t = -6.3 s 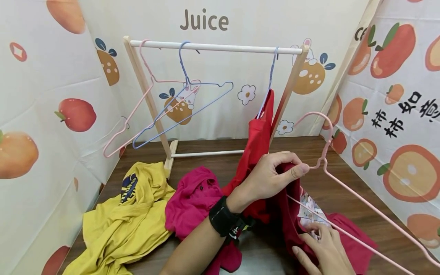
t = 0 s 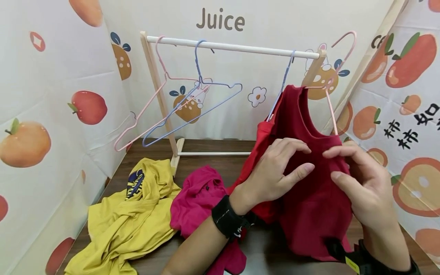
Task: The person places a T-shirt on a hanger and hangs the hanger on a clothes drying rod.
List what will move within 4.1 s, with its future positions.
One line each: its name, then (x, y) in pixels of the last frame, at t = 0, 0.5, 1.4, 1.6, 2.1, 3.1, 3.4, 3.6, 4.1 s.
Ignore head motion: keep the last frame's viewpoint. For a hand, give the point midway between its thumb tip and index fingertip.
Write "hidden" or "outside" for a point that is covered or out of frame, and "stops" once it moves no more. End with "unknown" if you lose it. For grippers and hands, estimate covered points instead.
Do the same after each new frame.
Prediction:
dark red T-shirt: (313, 187) (300, 151) (288, 148) (288, 152) (289, 177) stops
pink wire hanger: (329, 99) (314, 82) (297, 97) (299, 97) (308, 95) stops
blue wire hanger: (196, 102) (196, 102) (196, 102) (196, 102) (196, 102) (196, 102) (196, 102) (199, 101) (209, 93)
left hand: (312, 160) (309, 160) (313, 181) (314, 185) (280, 168) (179, 175) (183, 182) (182, 185) (188, 191)
right hand: (332, 164) (310, 133) (287, 145) (290, 149) (314, 159) (177, 126) (162, 119) (163, 120) (192, 127)

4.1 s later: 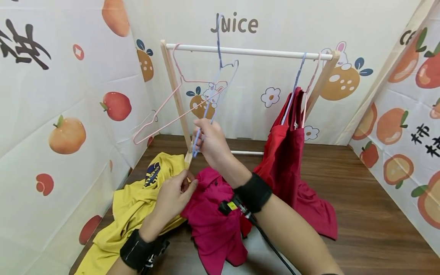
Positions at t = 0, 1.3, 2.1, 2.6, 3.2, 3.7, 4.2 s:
blue wire hanger: (215, 95) (240, 124) (255, 118) (268, 128) (260, 150) (260, 161) (253, 168)
magenta T-shirt: (213, 220) (220, 214) (216, 200) (214, 198) (211, 194) stops
left hand: (195, 184) (226, 178) (215, 145) (213, 142) (199, 133) (189, 128) (182, 125)
right hand: (197, 126) (238, 165) (253, 161) (280, 173) (294, 191) (304, 203) (303, 208)

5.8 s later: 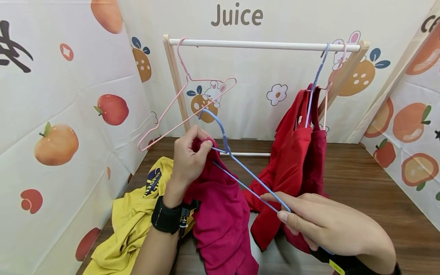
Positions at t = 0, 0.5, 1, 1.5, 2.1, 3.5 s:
blue wire hanger: (235, 168) (235, 168) (234, 170) (228, 175) (225, 173) (216, 163)
left hand: (208, 142) (216, 147) (226, 160) (217, 154) (212, 151) (199, 139)
right hand: (273, 212) (274, 214) (275, 211) (268, 206) (231, 209) (252, 247)

